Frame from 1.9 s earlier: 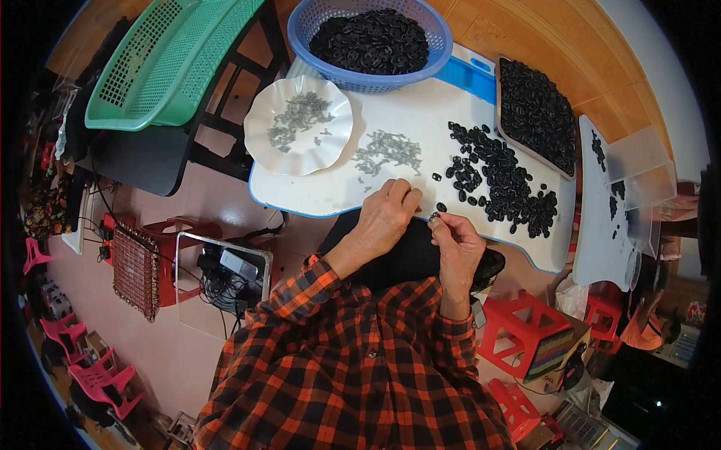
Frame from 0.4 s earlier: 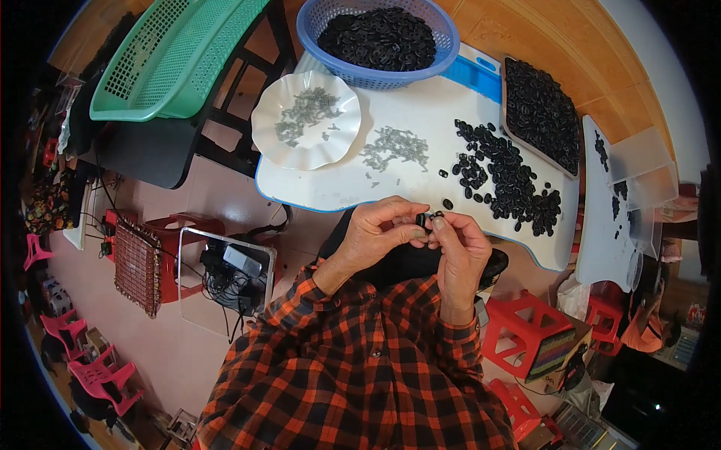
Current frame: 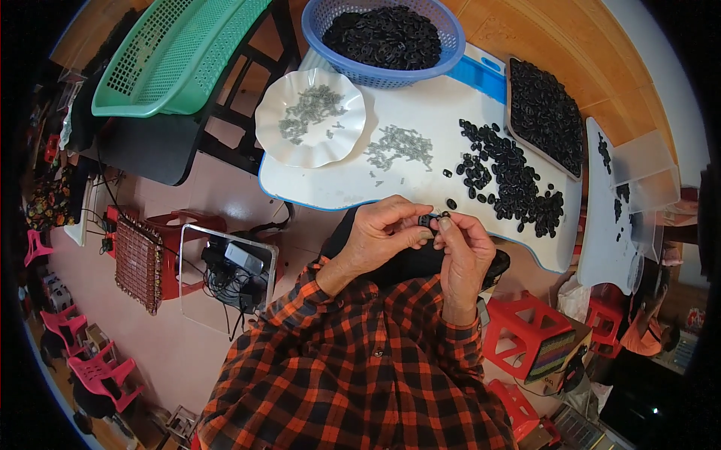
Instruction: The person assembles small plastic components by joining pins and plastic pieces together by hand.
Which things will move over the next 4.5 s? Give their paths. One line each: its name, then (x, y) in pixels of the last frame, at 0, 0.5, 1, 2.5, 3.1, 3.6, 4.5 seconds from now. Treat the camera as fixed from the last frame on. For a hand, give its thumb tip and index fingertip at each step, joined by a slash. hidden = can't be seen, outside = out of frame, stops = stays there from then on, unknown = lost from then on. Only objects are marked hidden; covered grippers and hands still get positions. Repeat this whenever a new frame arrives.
small black plastic insert: (444, 215) (440, 214) (430, 221) (429, 221) hidden hidden hidden
right hand: (447, 221)/(446, 215) (445, 221)/(443, 215) (437, 229)/(438, 220) (431, 228)/(433, 221) (432, 228)/(432, 220) (433, 226)/(430, 224) (431, 225)/(426, 228)

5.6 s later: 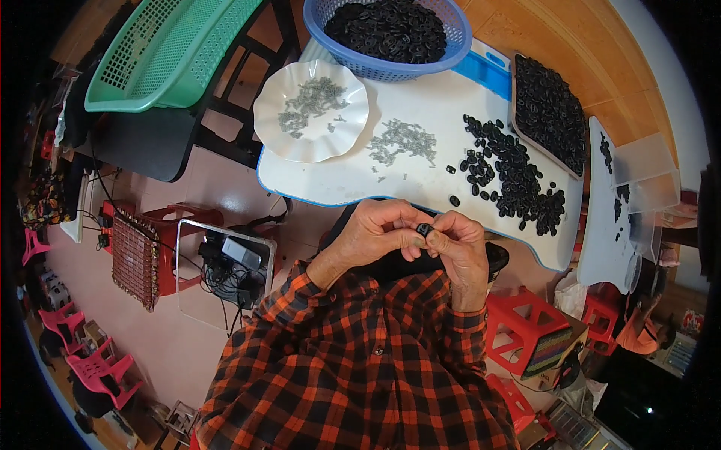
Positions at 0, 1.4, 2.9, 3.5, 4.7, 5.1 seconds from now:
black oval plastic shell: (424, 229) (418, 171) hidden hidden hidden hidden
black oval plastic shell: (454, 200) (454, 200) (401, 204) (388, 196) (409, 183) (406, 178)
left hand: (419, 237)/(429, 222) (420, 180)/(422, 164) (397, 208)/(402, 200) (377, 196)/(386, 184) (406, 187)/(407, 179) (403, 184)/(403, 172)
right hand: (432, 233)/(432, 231) (433, 227)/(428, 226) (411, 211)/(408, 206) (410, 178)/(412, 172) (441, 180)/(442, 174) (441, 181)/(441, 174)

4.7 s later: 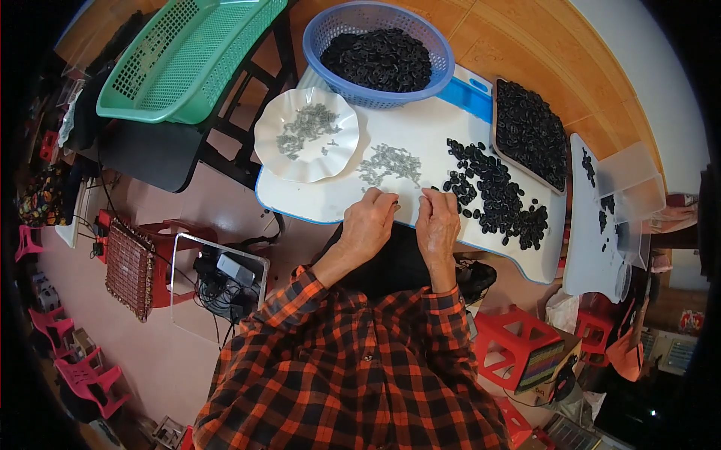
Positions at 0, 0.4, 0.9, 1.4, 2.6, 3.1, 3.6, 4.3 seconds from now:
small black plastic insert: (435, 189) (435, 189) (435, 189) (435, 189) (424, 203) (401, 216) stops
left hand: (394, 207)/(394, 199) (391, 203)/(390, 193) (388, 204)/(387, 193) (395, 222)/(401, 215) (387, 216)/(394, 217) (383, 212)/(394, 217) (385, 213)/(395, 219) (387, 216)/(394, 222)
right hand: (426, 200)/(427, 194) (427, 200)/(427, 195) (419, 189)/(422, 189) (407, 219)/(404, 223) (425, 209)/(429, 207) (407, 223)/(406, 216) (406, 223)/(405, 218) (403, 227)/(404, 220)

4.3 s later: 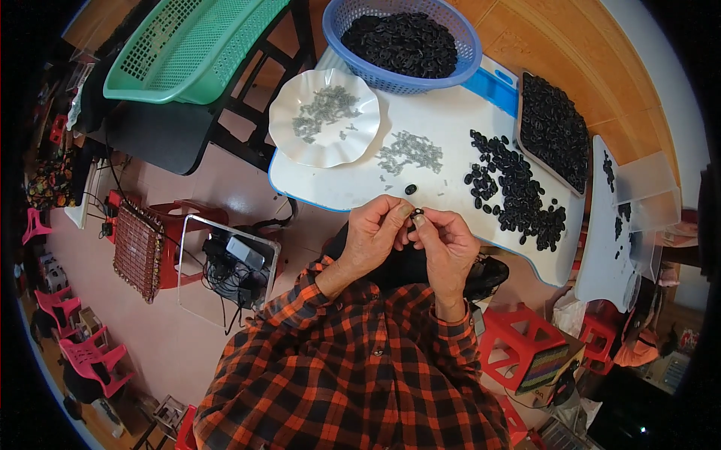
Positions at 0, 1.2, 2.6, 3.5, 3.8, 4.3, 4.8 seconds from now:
black oval plastic shell: (410, 189) (410, 189) (410, 189) (410, 189) (410, 189) (416, 189) (422, 200)
small black plastic insert: (418, 211) (418, 213) (420, 212) (424, 210) (424, 214) (439, 214) (443, 215)
left hand: (406, 208)/(412, 213) (408, 209)/(407, 214) (412, 207)/(408, 207) (413, 208)/(417, 211) (413, 210)/(415, 213) (411, 196)/(413, 184) (411, 197)/(413, 190)
right hand: (422, 220)/(424, 213) (421, 222)/(424, 216) (424, 220)/(426, 214) (430, 218)/(431, 207) (427, 221)/(426, 212) (441, 220)/(441, 214) unknown

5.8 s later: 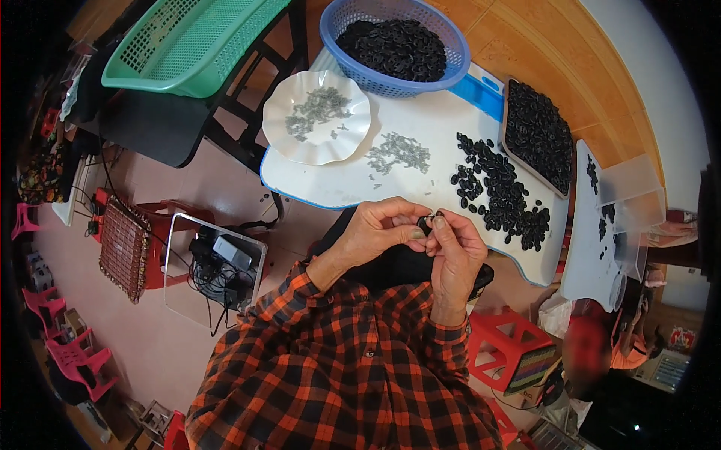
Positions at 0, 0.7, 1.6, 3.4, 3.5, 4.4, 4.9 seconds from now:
black oval plastic shell: (425, 224) (411, 223) (402, 218) stops
small black plastic insert: (439, 214) (430, 218) (420, 217) (412, 222) (411, 222) hidden hidden
left hand: (418, 231)/(428, 212) (407, 232)/(417, 211) (399, 224)/(407, 207) (398, 231)/(407, 209) stops
right hand: (443, 220)/(442, 213) (433, 226)/(434, 216) (423, 225)/(425, 216) (415, 229)/(417, 220) stops

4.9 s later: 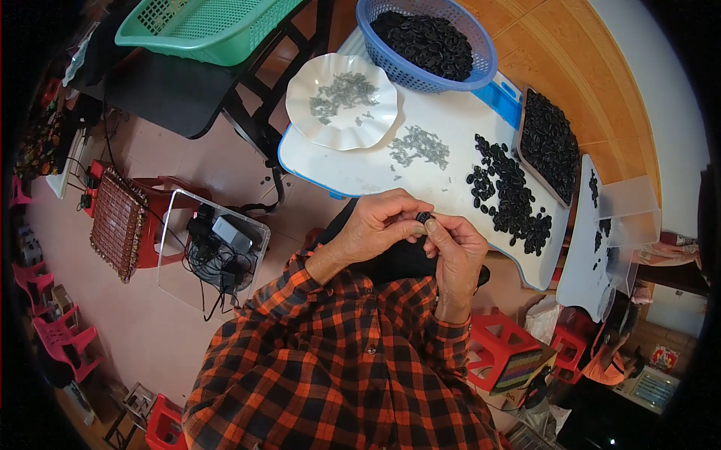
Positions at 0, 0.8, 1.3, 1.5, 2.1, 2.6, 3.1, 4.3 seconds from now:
black oval plastic shell: (424, 217) (423, 219) (421, 228) (423, 231) (423, 232) (423, 243) (424, 229) hidden
left hand: (421, 227)/(429, 208) (419, 230)/(428, 210) (417, 236)/(426, 220) (419, 238)/(427, 224) (418, 239)/(427, 227) (421, 248)/(430, 236) (421, 237)/(431, 218) (403, 220)/(406, 214)
right hand: (434, 224)/(433, 216) (432, 225)/(431, 219) (429, 231)/(428, 228) (431, 235)/(429, 232) (429, 235)/(428, 235) (428, 244)/(431, 243) (437, 229)/(430, 230) (424, 220)/(422, 224)

